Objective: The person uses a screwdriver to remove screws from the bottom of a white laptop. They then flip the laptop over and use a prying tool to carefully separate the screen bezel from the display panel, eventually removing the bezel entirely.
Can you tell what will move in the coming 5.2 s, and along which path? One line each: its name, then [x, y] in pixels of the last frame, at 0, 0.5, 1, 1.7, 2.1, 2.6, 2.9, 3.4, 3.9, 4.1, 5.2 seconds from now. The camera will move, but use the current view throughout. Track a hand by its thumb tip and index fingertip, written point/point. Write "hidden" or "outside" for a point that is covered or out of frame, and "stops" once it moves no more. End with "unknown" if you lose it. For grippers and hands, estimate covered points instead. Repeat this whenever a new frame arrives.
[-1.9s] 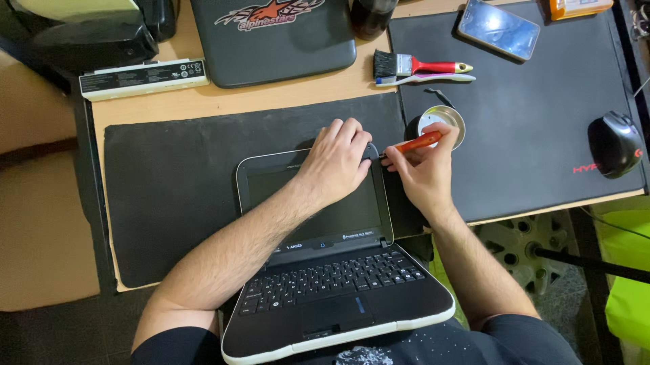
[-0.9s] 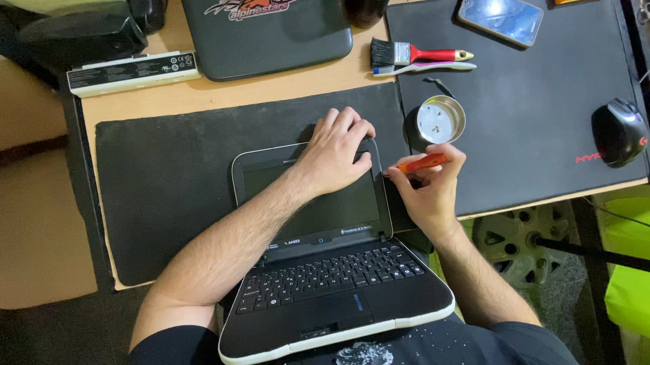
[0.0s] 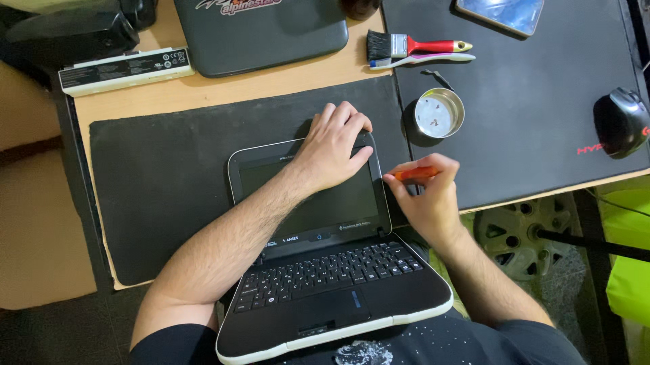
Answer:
orange-handled screwdriver: [414, 174] [422, 180] [425, 188] [426, 198] [426, 201] [434, 186] [449, 102] [346, 96] [338, 106] [353, 76] [289, 111]
left hand: [367, 151]/[366, 133] [371, 151]/[367, 133] [370, 152]/[366, 133] [371, 153]/[365, 134] [370, 151]/[365, 133] [384, 162]/[368, 134] [397, 181]/[387, 151] [412, 190]/[404, 175] [411, 191]/[404, 176] [412, 199]/[396, 166] [403, 190]/[398, 160]
right hand: [387, 177]/[423, 160] [394, 183]/[431, 165] [392, 190]/[431, 176] [387, 202]/[404, 202] [394, 202]/[417, 197] [402, 199]/[438, 168] [426, 99]/[455, 85] [331, 115]/[338, 90] [323, 131]/[329, 108] [334, 92]/[344, 73] [278, 140]/[282, 113]

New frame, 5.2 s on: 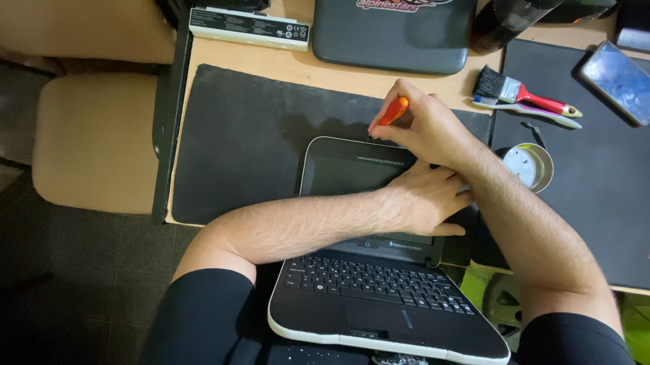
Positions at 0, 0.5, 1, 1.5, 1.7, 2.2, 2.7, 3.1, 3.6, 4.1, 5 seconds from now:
orange-handled screwdriver: [391, 115] [381, 127] [381, 106] [357, 109] [359, 109] [362, 101] [337, 95] [309, 114] [304, 131] [314, 111] [382, 87]
left hand: [463, 226]/[468, 197] [471, 222]/[450, 202] [434, 191]/[424, 147] [435, 199]/[422, 152] [435, 198]/[423, 151] [433, 192]/[412, 145] [425, 190]/[408, 144] [425, 185]/[403, 156] [428, 184]/[394, 174] [430, 185]/[404, 156] [375, 149]/[352, 128]
right hand: [370, 137]/[384, 114] [366, 146]/[376, 127] [355, 137]/[364, 111] [339, 135]/[347, 122] [339, 135]/[347, 121] [337, 128]/[348, 113] [325, 118]/[332, 92] [303, 140]/[299, 109] [303, 149]/[299, 131] [308, 135]/[310, 115] [357, 104]/[377, 80]

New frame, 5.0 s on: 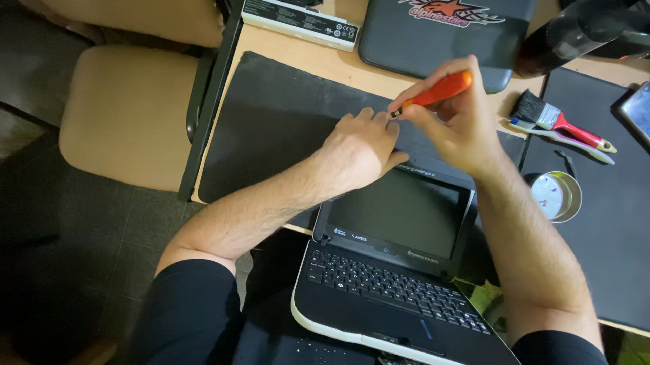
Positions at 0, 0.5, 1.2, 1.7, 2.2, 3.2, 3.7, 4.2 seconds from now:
orange-handled screwdriver: [434, 94] [450, 105] [332, 148] [325, 152] [327, 153] [321, 169] [313, 195] [313, 200]
left hand: [407, 156]/[387, 132] [398, 145]/[378, 144] [348, 132]/[360, 120] [354, 137]/[360, 121] [356, 133]/[361, 127] [348, 140]/[353, 129] [333, 165]/[346, 142] [333, 167]/[345, 146]
right hand: [405, 108]/[430, 86] [428, 111]/[451, 91] [333, 157]/[322, 135] [328, 161]/[314, 141] [327, 169]/[319, 145] [323, 179]/[309, 157] [317, 205]/[303, 184] [315, 213]/[306, 195]

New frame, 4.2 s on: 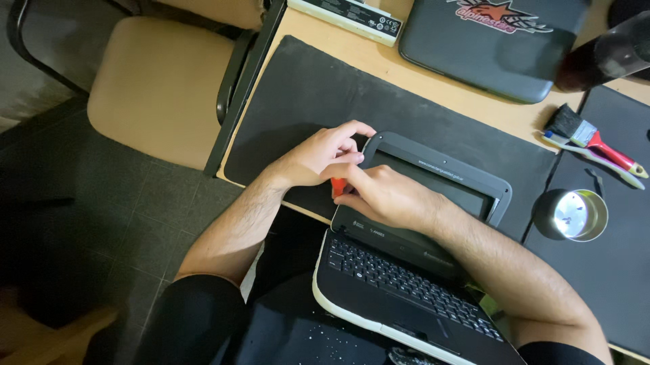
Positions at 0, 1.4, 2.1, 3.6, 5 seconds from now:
orange-handled screwdriver: [338, 187] [372, 194] [400, 195] [424, 212] [530, 231]
black screen bezel: [420, 206] [424, 205] [431, 203] [432, 209] [436, 210]
left hand: [360, 157]/[374, 138] [367, 174]/[360, 166] [387, 157]/[380, 147] [382, 160]/[378, 150] [355, 205]/[359, 199]
right hand: [339, 201]/[332, 181] [356, 204]/[353, 181] [388, 206]/[413, 180] [415, 224]/[430, 198] [523, 241]/[539, 240]

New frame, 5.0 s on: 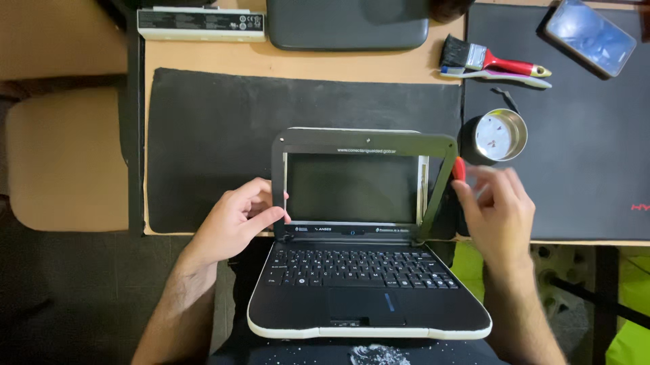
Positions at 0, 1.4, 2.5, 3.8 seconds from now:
orange-handled screwdriver: [459, 170] [454, 172] [464, 173] [454, 139]
black screen bezel: [357, 188] [196, 143] [198, 118] [198, 118]
left hand: [284, 211]/[286, 204] [225, 225]/[208, 216] [288, 184]/[287, 178] [304, 171]/[306, 169]
right hand: [457, 182]/[470, 176] [425, 198]/[423, 192] [465, 187]/[468, 166] [442, 141]/[472, 122]

